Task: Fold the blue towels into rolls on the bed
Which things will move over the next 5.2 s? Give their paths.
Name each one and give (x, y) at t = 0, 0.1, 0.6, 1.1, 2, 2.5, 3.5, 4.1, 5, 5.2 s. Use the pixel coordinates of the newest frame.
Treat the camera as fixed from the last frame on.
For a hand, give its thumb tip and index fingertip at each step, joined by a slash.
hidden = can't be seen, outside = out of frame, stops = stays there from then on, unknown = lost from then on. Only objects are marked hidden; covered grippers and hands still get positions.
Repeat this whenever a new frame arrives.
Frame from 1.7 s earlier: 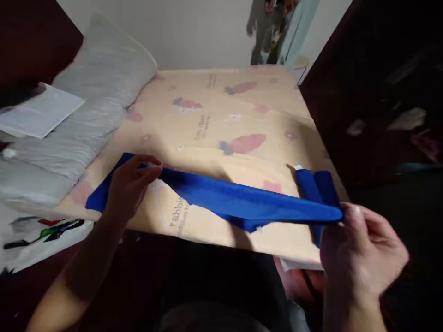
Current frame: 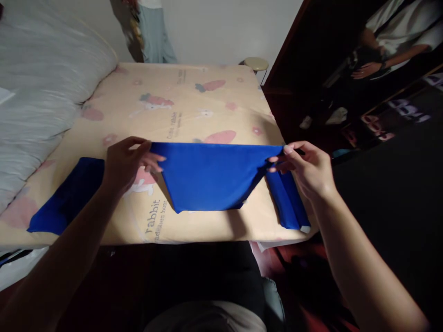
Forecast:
blue towel: (211, 175) (213, 164) (218, 170) (215, 192) stops
left hand: (156, 141)/(148, 148) (160, 125)/(152, 133) (173, 196)/(173, 197) (182, 226)/(182, 228) (205, 223)/(205, 206) (214, 219)/(215, 203) (192, 218)/(192, 202) (201, 220)/(202, 204) (187, 218)/(186, 201) (203, 214)/(202, 198)
right hand: (283, 145)/(289, 150) (286, 130)/(293, 136) (267, 199)/(268, 199) (255, 227)/(252, 228) (235, 218)/(237, 203) (219, 215)/(218, 201) (243, 218)/(248, 205) (236, 220)/(238, 206) (246, 221)/(249, 207) (229, 212)/(230, 198)

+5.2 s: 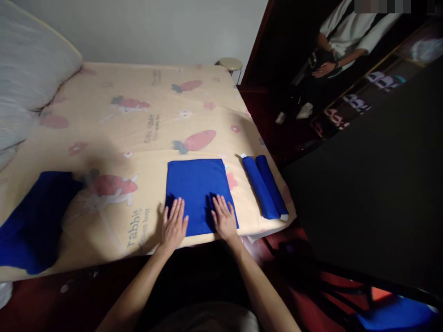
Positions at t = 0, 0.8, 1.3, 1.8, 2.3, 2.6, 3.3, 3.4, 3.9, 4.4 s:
left hand: (187, 218)/(184, 201) (187, 202)/(189, 187) (174, 196)/(172, 183) (178, 175)/(174, 166) (196, 226)/(198, 209) (176, 239)/(182, 225) (164, 232)/(170, 230) (163, 229)/(168, 228) (164, 225)/(166, 225) (174, 233)/(179, 222)
right hand: (214, 212)/(213, 198) (206, 198)/(205, 186) (221, 191)/(222, 179) (212, 174)/(214, 164) (206, 222)/(201, 208) (232, 233)/(221, 224) (237, 222)/(231, 219) (237, 219)/(232, 217) (232, 219)/(225, 213) (179, 239)/(176, 222)

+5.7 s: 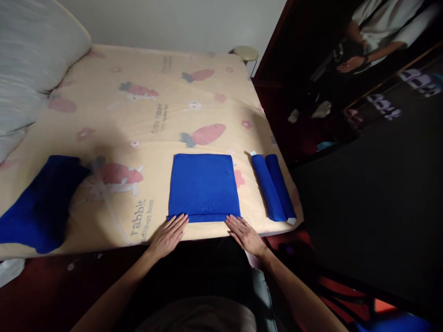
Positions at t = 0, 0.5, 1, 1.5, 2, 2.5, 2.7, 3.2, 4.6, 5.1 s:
blue towel: (204, 188) (204, 188) (205, 198) (204, 193) (204, 194) (204, 194) (204, 193) (204, 194) (204, 200) (204, 197)
left hand: (183, 232)/(190, 219) (171, 224)/(183, 218) (169, 232)/(177, 231) (177, 223)/(183, 216) (186, 222)/(190, 219) (180, 223)/(190, 212) (177, 223)/(185, 211) (177, 222)/(183, 209) (172, 226)/(178, 226) (196, 225)/(204, 216)
right hand: (231, 232)/(225, 220) (239, 221)/(231, 213) (243, 229)/(237, 226) (235, 219)/(230, 213) (230, 227)/(221, 216) (226, 224)/(221, 212) (231, 223)/(226, 210) (235, 219)/(232, 206) (238, 223)/(233, 224) (211, 226)/(203, 216)

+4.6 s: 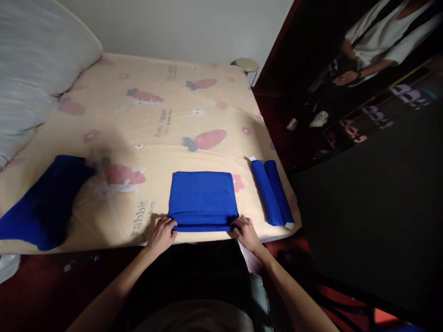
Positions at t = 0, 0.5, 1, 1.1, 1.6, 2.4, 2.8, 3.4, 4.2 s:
left hand: (172, 227)/(178, 227) (195, 226)/(203, 217) (192, 228)/(201, 215) (195, 225)/(202, 212) (191, 228)/(200, 216) (199, 225)/(205, 211) (170, 223)/(176, 211) (174, 225)/(182, 215) (195, 224)/(203, 215)
right hand: (237, 226)/(231, 226) (210, 228)/(202, 218) (212, 228)/(206, 215) (208, 226)/(203, 213) (215, 224)/(212, 210) (208, 223)/(204, 210) (236, 224)/(233, 210) (235, 229)/(225, 218) (209, 224)/(201, 214)

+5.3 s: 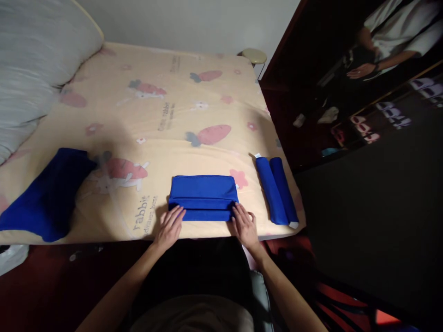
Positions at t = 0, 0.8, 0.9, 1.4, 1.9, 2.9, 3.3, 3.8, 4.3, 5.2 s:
left hand: (179, 221)/(187, 209) (191, 222)/(201, 210) (202, 222)/(210, 209) (182, 218)/(188, 205) (179, 224)/(191, 214) (195, 218)/(199, 209) (185, 220)/(193, 208) (172, 218)/(176, 204) (180, 214)/(182, 200) (180, 216)/(184, 203)
right hand: (234, 219)/(230, 206) (225, 219)/(220, 206) (212, 220)/(207, 208) (237, 215)/(236, 202) (233, 229)/(226, 216) (212, 220)/(207, 209) (220, 219)/(216, 207) (234, 214)/(232, 203) (233, 209)/(231, 198) (229, 213)/(227, 201)

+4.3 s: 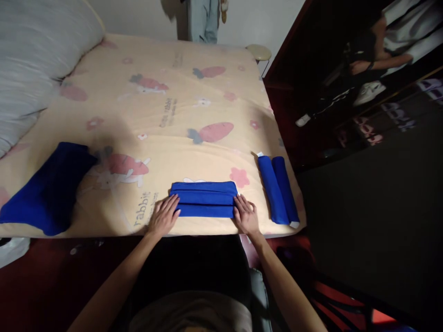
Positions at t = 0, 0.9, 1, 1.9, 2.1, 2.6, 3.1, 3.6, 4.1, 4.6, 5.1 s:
left hand: (181, 210)/(183, 197) (181, 213)/(185, 200) (195, 213)/(201, 201) (182, 219)/(192, 207) (183, 212)/(192, 203) (184, 209)/(189, 204) (189, 201)/(190, 189) (184, 214)/(191, 200) (183, 203)/(191, 193) (195, 206)/(199, 190) (183, 205)/(186, 189)
right hand: (234, 207)/(232, 196) (230, 211)/(228, 199) (215, 211)/(211, 200) (229, 220)/(223, 208) (227, 211)/(222, 203) (224, 207)/(221, 204) (217, 199)/(217, 188) (227, 213)/(221, 198) (221, 201)/(217, 194) (197, 207)/(197, 191) (217, 205)/(218, 188)

